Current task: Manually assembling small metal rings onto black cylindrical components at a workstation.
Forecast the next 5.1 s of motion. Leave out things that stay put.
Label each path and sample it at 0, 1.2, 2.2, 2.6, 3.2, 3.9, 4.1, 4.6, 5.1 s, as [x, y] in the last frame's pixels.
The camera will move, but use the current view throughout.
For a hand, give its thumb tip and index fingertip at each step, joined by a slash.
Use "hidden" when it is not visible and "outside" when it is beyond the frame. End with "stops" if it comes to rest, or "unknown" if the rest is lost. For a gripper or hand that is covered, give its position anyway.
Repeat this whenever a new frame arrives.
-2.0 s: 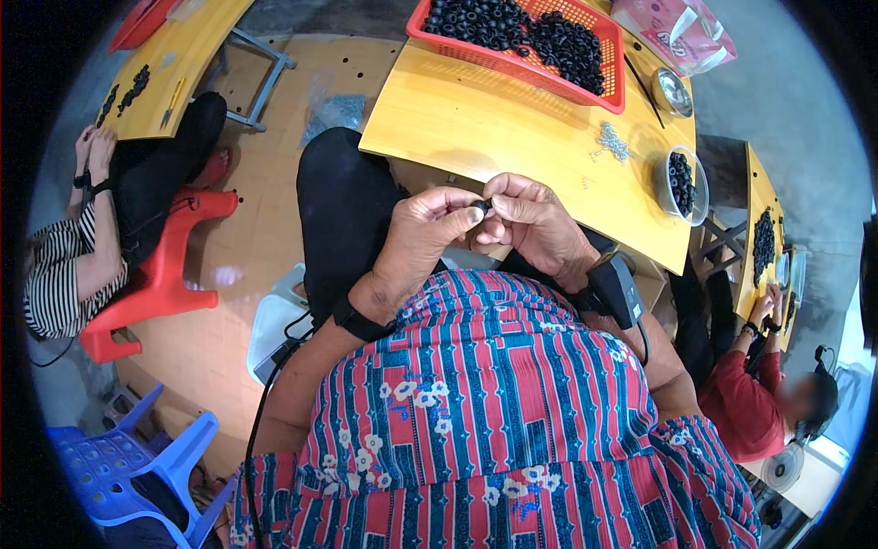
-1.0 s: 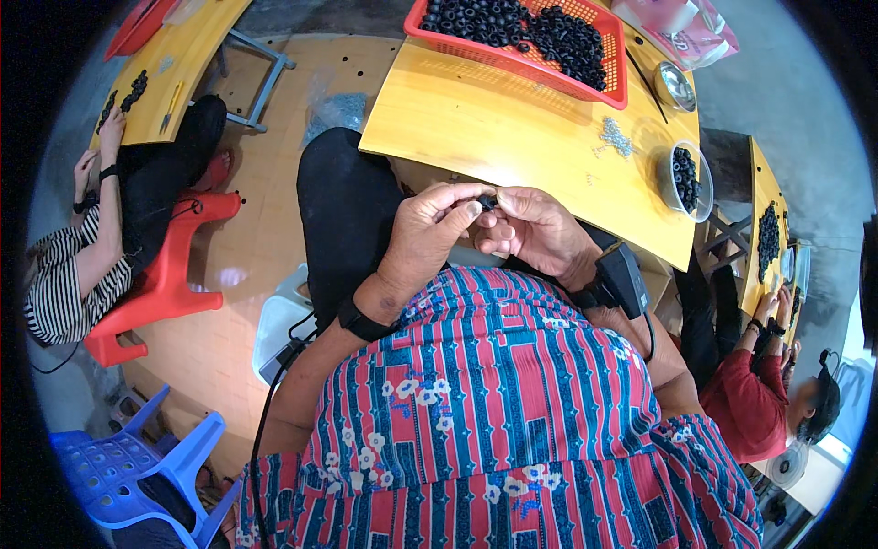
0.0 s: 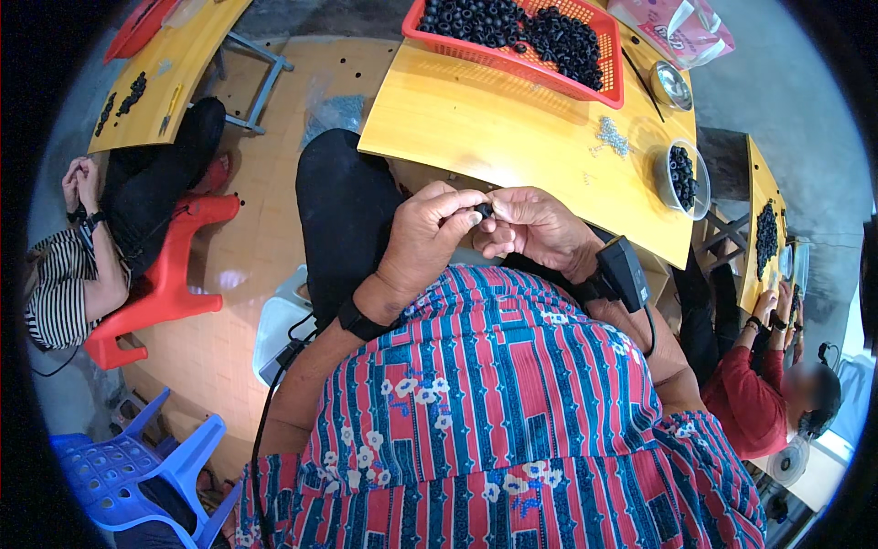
black cylindrical shell: hidden hidden hidden hidden hidden [524, 145] [504, 191] [492, 206] [485, 222]
left hand: [473, 216]/[480, 199] [490, 212]/[496, 183] [474, 219]/[486, 198] [469, 219]/[483, 196] [472, 219]/[485, 198] [484, 213]/[492, 192] [488, 216]/[491, 175] [481, 218]/[491, 193] [485, 232]/[481, 219]
right hand: [500, 200]/[484, 215] [500, 199]/[490, 198] [596, 98]/[595, 87] [530, 62]/[530, 57] [517, 67]/[523, 58] [538, 144]/[517, 148] [523, 183]/[505, 198] [505, 199]/[505, 226] [557, 196]/[558, 198]

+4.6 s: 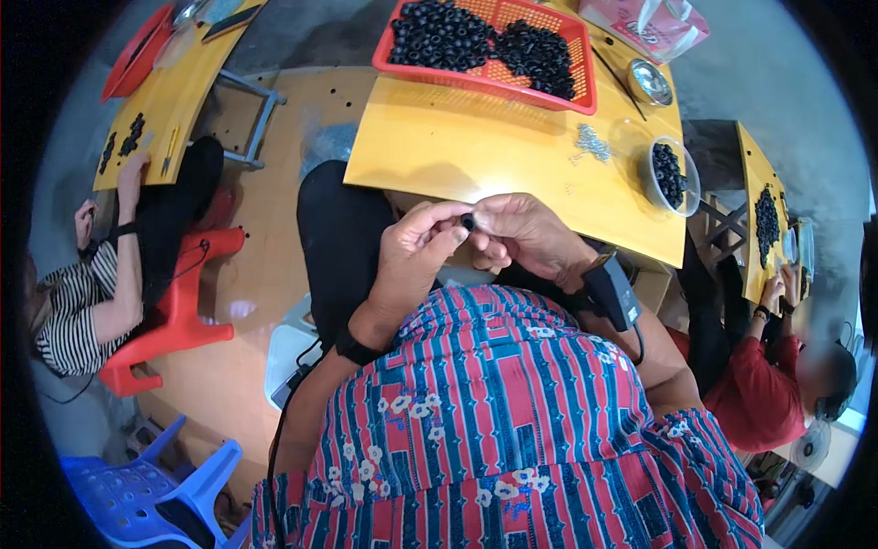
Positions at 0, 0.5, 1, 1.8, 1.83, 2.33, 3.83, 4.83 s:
small metal ring: hidden hidden hidden hidden hidden [507, 195] [465, 226] [467, 232]
left hand: [461, 233]/[468, 209] [467, 245]/[463, 233] [470, 247]/[466, 234] [469, 245]/[468, 231] [469, 246]/[468, 232] [472, 240]/[473, 228] [464, 239]/[464, 225] [466, 246]/[468, 233]
right hand: [479, 214]/[483, 238] [535, 205]/[537, 207] [564, 196]/[569, 191] [560, 197]/[557, 190] [559, 197]/[556, 190] [522, 199]/[514, 194] [548, 80]/[541, 75] [533, 74]/[526, 67]

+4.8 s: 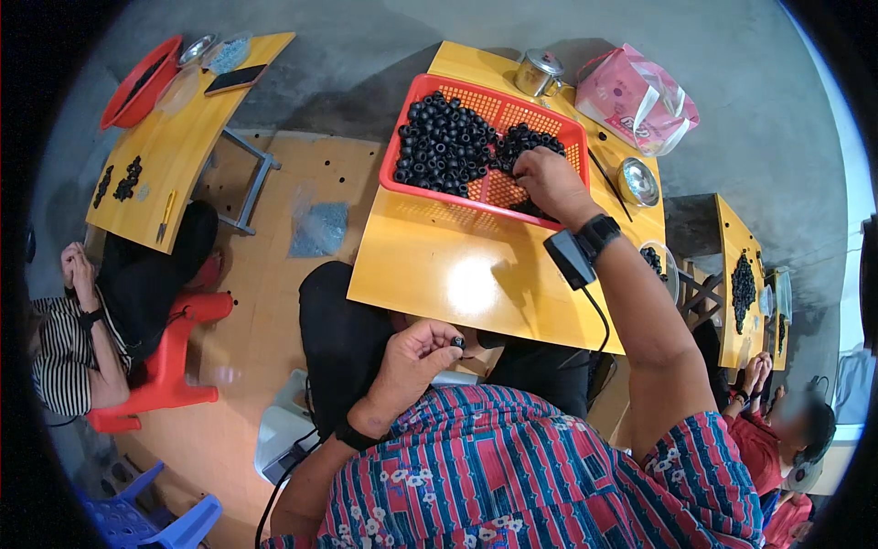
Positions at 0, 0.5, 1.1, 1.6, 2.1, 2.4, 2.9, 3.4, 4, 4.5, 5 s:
black ring insert: hidden [513, 275] [481, 333] [473, 339] [472, 339] [472, 341] [470, 344] [471, 345] [469, 337] [489, 363] hidden
right hand: [524, 177]/[519, 169] [523, 276]/[510, 262] [488, 334]/[475, 321] [478, 338]/[466, 327] [477, 338]/[467, 329] [476, 340]/[466, 329] [474, 344]/[468, 334] [478, 346]/[468, 337] [474, 336]/[463, 328] [466, 353]/[458, 345] [449, 367]/[440, 376]

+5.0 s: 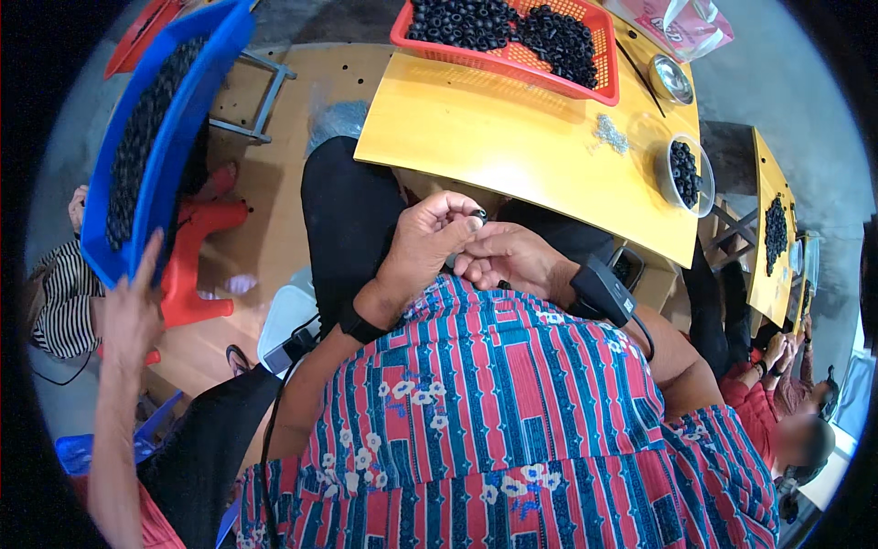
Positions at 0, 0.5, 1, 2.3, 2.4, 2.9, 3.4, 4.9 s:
right hand: [467, 247]/[456, 257] [480, 262]/[474, 268] [497, 231]/[492, 233] [500, 191]/[475, 191] [499, 193]/[477, 188] [496, 197]/[486, 179] [497, 196]/[485, 186] [489, 204]/[479, 197]

